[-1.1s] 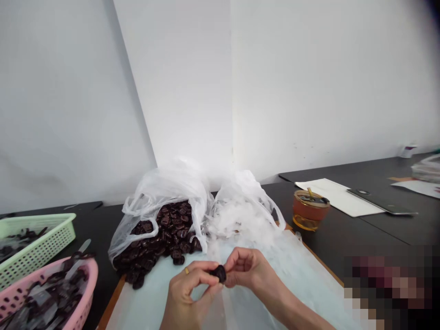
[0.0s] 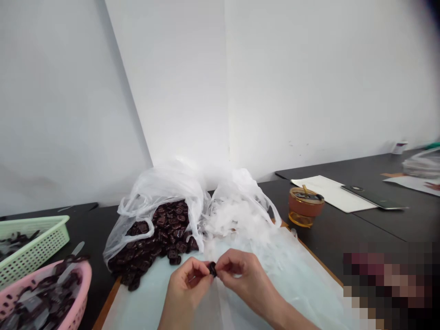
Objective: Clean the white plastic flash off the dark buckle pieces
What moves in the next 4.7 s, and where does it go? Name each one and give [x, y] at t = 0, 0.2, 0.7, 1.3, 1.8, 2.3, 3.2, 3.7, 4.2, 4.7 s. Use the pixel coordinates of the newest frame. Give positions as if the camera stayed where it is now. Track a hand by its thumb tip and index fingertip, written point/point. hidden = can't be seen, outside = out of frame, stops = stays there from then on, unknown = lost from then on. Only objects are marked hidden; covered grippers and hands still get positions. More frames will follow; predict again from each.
left hand: [213, 275]/[208, 277] [215, 275]/[207, 276] [218, 279]/[212, 284] [214, 280]/[221, 264] [218, 276]/[215, 259] [214, 274]/[213, 255] [215, 285]/[216, 261] [215, 273]/[212, 257] [220, 281]/[214, 264] [216, 280]/[211, 262]
right hand: [220, 272]/[217, 275] [221, 273]/[215, 280] [220, 273]/[217, 283] [220, 271]/[220, 277] [217, 272]/[219, 278] [223, 269]/[229, 278] [218, 266]/[219, 268] [219, 271]/[212, 271] [216, 275]/[208, 279] [216, 273]/[208, 276]

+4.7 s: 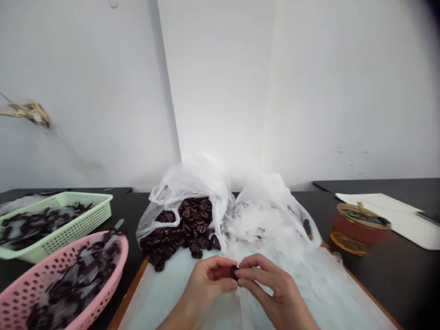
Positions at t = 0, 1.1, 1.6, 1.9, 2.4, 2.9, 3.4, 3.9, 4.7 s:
dark plastic buckle: [234, 272] [237, 278] [239, 279] [242, 279] [243, 280] [150, 216] hidden hidden hidden
translucent plastic strip: hidden hidden hidden hidden hidden hidden [280, 285] [247, 283] [254, 290]
left hand: [243, 286]/[237, 265] [237, 273]/[237, 266] [228, 263]/[223, 265] [225, 259]/[215, 262] [224, 259]/[222, 263] [152, 227]/[153, 225] [209, 244]/[212, 243] [238, 271]/[242, 277] [209, 250]/[212, 242]
right hand: [242, 278]/[233, 279] [247, 282]/[238, 287] [242, 285]/[236, 279] [246, 284]/[240, 277] [246, 288]/[239, 279] [300, 280]/[277, 276] [297, 282]/[283, 286] [256, 283]/[251, 287] [257, 302]/[244, 288]

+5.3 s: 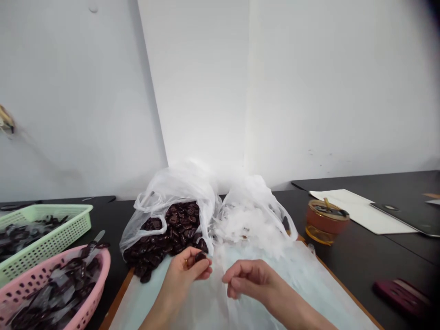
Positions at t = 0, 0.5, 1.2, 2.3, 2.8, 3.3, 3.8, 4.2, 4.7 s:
dark plastic buckle: [200, 258] [216, 269] [221, 267] [227, 273] [229, 277] [225, 276] stops
translucent plastic strip: [227, 286] [228, 276] [231, 275] [250, 291] [249, 295] [238, 286] hidden hidden hidden
left hand: [209, 256]/[206, 258] [218, 267]/[217, 254] [217, 263]/[219, 266] [222, 276]/[222, 280] [224, 282]/[227, 286] [223, 281]/[224, 282] [222, 283]/[213, 261] [223, 280]/[214, 265] [225, 280]/[217, 268]
right hand: [231, 279]/[225, 282] [228, 274]/[227, 277] [231, 274]/[233, 275] [237, 279]/[238, 278] [238, 285]/[237, 282] [232, 276]/[232, 273] [225, 281]/[219, 275] [227, 276]/[222, 276] [224, 282]/[230, 288]

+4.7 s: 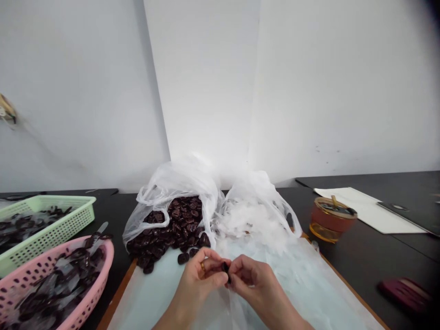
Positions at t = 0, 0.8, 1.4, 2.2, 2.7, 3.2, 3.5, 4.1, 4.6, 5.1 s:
dark plastic buckle: [225, 270] [227, 277] [227, 268] [228, 268] [228, 266] [228, 268] [227, 270] [231, 276] [232, 275] [75, 235]
left hand: [229, 275]/[220, 262] [229, 273]/[231, 264] [226, 266]/[225, 257] [229, 270]/[226, 260] [227, 267]/[225, 258] [231, 272]/[226, 261] [227, 265]/[227, 260] [220, 263]/[209, 249] [230, 267]/[227, 283] [78, 237]/[104, 226]
right hand: [227, 276]/[233, 282] [235, 261]/[236, 270] [231, 264]/[234, 260] [236, 271]/[232, 277] [238, 271]/[233, 278] [233, 271]/[225, 278] [232, 274]/[223, 279] [231, 284]/[229, 276] [228, 283]/[228, 272] [263, 268]/[262, 266]

